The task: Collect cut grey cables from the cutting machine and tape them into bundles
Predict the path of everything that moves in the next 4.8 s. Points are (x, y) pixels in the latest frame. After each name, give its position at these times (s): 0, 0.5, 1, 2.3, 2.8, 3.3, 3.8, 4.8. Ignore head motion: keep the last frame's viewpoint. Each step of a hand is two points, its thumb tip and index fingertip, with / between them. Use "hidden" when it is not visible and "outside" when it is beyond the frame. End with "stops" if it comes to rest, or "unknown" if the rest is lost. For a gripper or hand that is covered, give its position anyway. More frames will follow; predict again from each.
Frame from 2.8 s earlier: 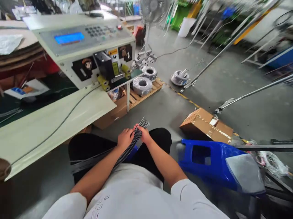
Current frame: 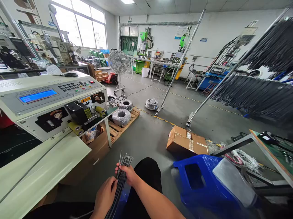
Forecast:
bundle of grey cables: (117, 196) outside outside hidden (56, 214) hidden hidden hidden
single grey cable: (114, 181) outside hidden hidden hidden hidden hidden hidden
single grey cable: (34, 165) (34, 165) (34, 165) outside hidden hidden hidden hidden
left hand: (115, 182)/(116, 187) (113, 182)/(113, 184) (87, 174)/(86, 167) (107, 201)/(107, 191) outside unknown

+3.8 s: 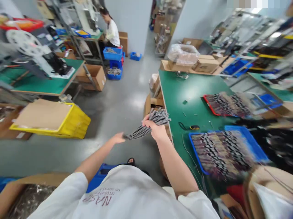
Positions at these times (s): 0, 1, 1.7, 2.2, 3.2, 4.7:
bundle of grey cables: (138, 132) (102, 131) (99, 107) (82, 131) (105, 81) (104, 83)
left hand: (128, 140)/(127, 136) (109, 132)/(108, 132) (98, 115)/(98, 114) (83, 136)/(79, 132) (74, 119)/(81, 114) (67, 124)/(74, 119)
right hand: (145, 121)/(144, 120) (108, 135)/(93, 131) (98, 107)/(91, 112) (77, 132)/(76, 131) (94, 92)/(95, 90) (99, 84)/(100, 81)

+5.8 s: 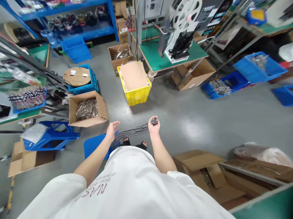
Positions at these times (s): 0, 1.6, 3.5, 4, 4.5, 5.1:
bundle of grey cables: (136, 130) (140, 129) (251, 203) outside outside outside
left hand: (113, 123)/(119, 122) (119, 120)/(124, 119) (207, 156)/(207, 158) outside outside outside
right hand: (156, 119)/(159, 118) (160, 118)/(162, 119) outside outside outside outside

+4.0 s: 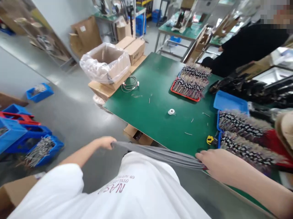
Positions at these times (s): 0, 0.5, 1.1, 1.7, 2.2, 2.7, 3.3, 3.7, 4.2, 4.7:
bundle of grey cables: (153, 153) (154, 124) (163, 122) (157, 123) (157, 122) (160, 122) (157, 121) (154, 124) (152, 126) hidden
white tape roll: (171, 112) (171, 112) (171, 112) (171, 112) (171, 112) (161, 117) (146, 124) stops
left hand: (112, 148)/(115, 146) (140, 114)/(142, 112) (156, 125)/(161, 122) (155, 122)/(155, 122) (155, 120)/(155, 121) (175, 113)/(179, 108) (150, 122)/(149, 123) (151, 120)/(150, 122) (151, 119)/(151, 123) (152, 118)/(151, 121)
right hand: (207, 162)/(202, 161) (199, 147)/(197, 147) (209, 138)/(205, 137) (187, 145)/(188, 136) (156, 125)/(156, 123) (158, 123)/(158, 122) (157, 125)/(156, 125) (155, 127)/(154, 128) (152, 130)/(152, 129) unknown

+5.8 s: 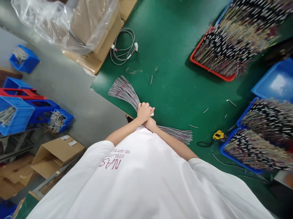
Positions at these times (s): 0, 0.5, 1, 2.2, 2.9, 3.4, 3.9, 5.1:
white tape roll: (152, 113) (145, 111) (146, 114) (140, 123) (155, 109) (149, 109) (151, 111) hidden
left hand: (155, 108)/(152, 112) (138, 117)/(139, 113) (145, 119)/(147, 115) (142, 123)/(139, 124) (156, 102)/(155, 108) (136, 118)/(137, 116) (148, 115)/(151, 114) unknown
right hand: (141, 122)/(141, 121) (144, 120)/(145, 118) (145, 120)/(147, 116) (141, 122)/(144, 121) (143, 118)/(145, 119) (145, 120)/(147, 117) (144, 122)/(147, 119) (146, 123)/(146, 120)

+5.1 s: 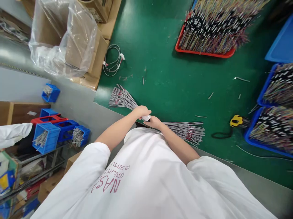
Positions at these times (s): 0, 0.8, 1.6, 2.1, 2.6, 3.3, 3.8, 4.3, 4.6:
white tape roll: hidden (150, 111) (149, 113) (141, 124) (140, 122) (152, 111) (150, 111) (145, 120) (142, 125)
right hand: (145, 123)/(145, 120) (145, 121)/(148, 119) (147, 121)/(149, 119) (148, 123)/(149, 119) (147, 123)/(148, 120) (149, 120)/(151, 118) (149, 121)/(150, 117) (150, 120)/(152, 117) (146, 123)/(149, 120)

